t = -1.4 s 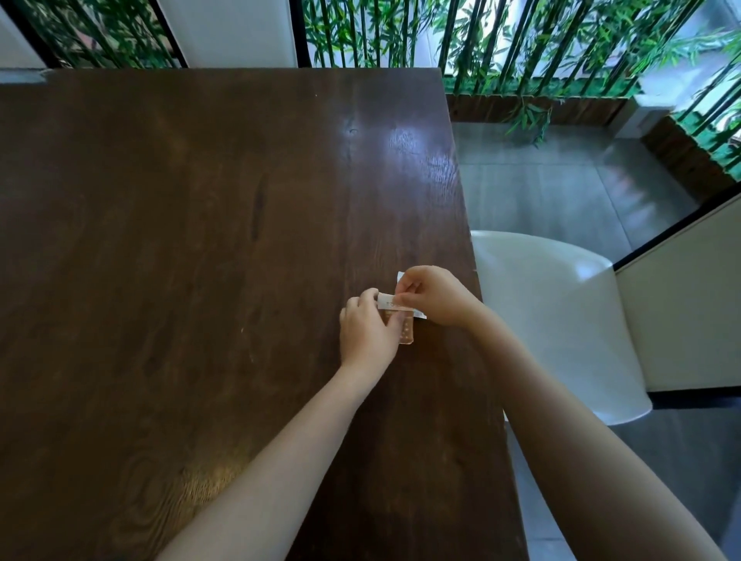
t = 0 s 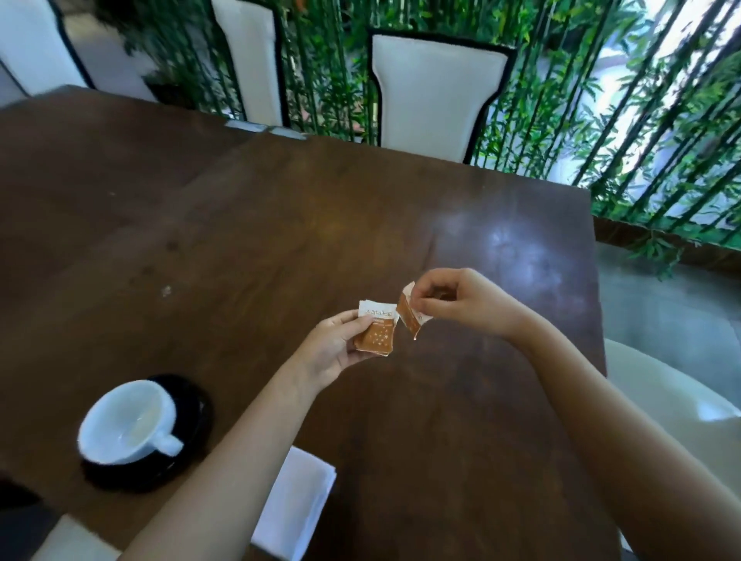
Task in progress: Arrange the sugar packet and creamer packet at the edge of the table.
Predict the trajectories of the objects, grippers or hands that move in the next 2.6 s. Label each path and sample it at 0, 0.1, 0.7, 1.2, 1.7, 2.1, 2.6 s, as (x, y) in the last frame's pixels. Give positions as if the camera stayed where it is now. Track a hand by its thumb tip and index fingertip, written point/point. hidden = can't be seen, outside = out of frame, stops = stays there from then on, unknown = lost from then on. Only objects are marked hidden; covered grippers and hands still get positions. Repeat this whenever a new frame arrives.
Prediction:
brown and white sugar packets: (376, 327) (338, 331) (67, 412) (3, 372) (82, 364) (90, 370) (85, 374)
brown and white packet: (412, 310) (364, 316) (85, 384) hidden hidden hidden hidden
left hand: (371, 317)/(378, 313) (334, 318)/(342, 312) (65, 389)/(106, 376) (31, 395)/(11, 350) (83, 377)/(74, 360) (96, 387)/(54, 358) (89, 387)/(60, 360)
right hand: (415, 306)/(411, 308) (369, 310)/(362, 311) (91, 377)/(70, 359) (31, 358)/(28, 363) (100, 354)/(95, 359) (102, 345)/(104, 349) (98, 361)/(93, 352)

